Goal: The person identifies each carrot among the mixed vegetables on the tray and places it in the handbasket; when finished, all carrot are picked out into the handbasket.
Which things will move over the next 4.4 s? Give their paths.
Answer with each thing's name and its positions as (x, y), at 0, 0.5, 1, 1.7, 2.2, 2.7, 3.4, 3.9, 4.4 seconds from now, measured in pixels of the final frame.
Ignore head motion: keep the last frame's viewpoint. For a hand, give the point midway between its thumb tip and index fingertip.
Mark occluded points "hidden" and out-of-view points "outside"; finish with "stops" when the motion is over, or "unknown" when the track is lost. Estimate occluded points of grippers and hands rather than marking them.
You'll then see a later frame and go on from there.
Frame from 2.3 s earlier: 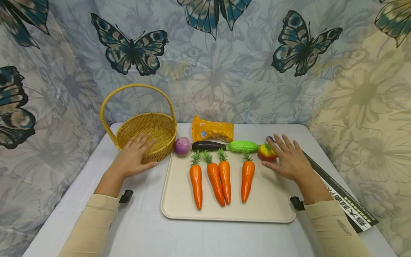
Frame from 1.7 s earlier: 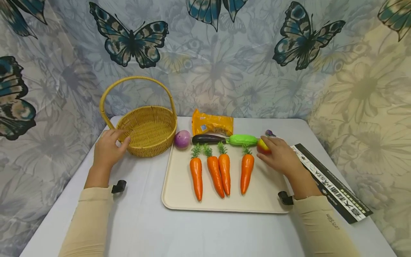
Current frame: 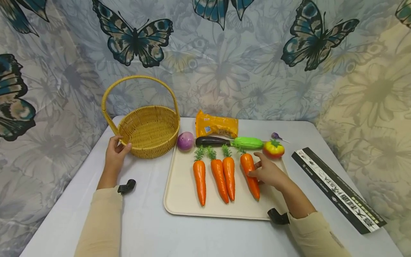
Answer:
orange carrot with green top: (249, 172) (232, 158) (205, 146) (169, 132) (148, 125) (143, 130) (150, 132) (156, 132) (156, 132)
right hand: (256, 164) (238, 151) (210, 141) (174, 128) (155, 120) (148, 128) (149, 130) (164, 127) (194, 139)

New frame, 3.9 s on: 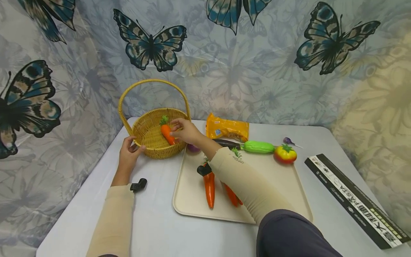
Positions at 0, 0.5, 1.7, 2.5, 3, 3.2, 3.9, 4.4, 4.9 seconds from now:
orange carrot with green top: (239, 201) (239, 201) (240, 182) (241, 178) (236, 159) (230, 153) (199, 143) (183, 133) (174, 122)
right hand: (175, 129) (204, 141) (248, 167) (247, 169) (242, 152) (235, 147) (204, 137) (189, 128) (179, 116)

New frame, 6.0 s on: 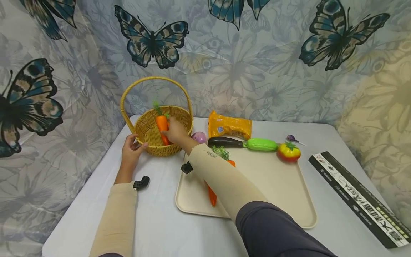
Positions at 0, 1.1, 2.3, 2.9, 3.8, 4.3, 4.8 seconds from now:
orange carrot with green top: (162, 128) (155, 137) stops
orange carrot with green top: (231, 164) (231, 164) (231, 164) (234, 187) (235, 166) (219, 151) (199, 139)
right hand: (170, 124) (201, 128) (241, 159) (237, 170) (240, 153) (225, 141) (206, 131)

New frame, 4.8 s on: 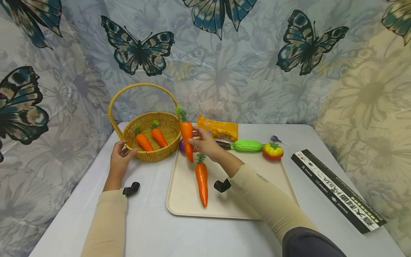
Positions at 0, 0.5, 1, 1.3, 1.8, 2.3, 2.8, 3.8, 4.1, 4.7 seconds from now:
orange carrot with green top: (187, 139) (172, 130) (152, 128) (151, 132) (150, 136) stops
right hand: (194, 134) (177, 124) (159, 122) (158, 128) (159, 131) (167, 131) (190, 144) (209, 165) (208, 169) (206, 173)

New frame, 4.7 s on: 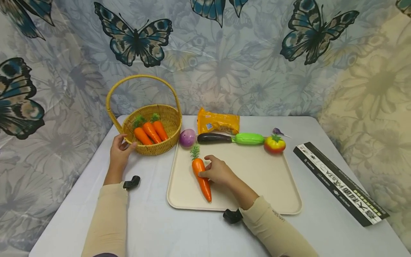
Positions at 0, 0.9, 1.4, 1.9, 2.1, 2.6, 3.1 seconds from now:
orange carrot with green top: (201, 176) (185, 150) (174, 135) (168, 118) (166, 114) (164, 117) hidden
right hand: (206, 167) (187, 143) (178, 127) (172, 110) (168, 107) (169, 112) unknown

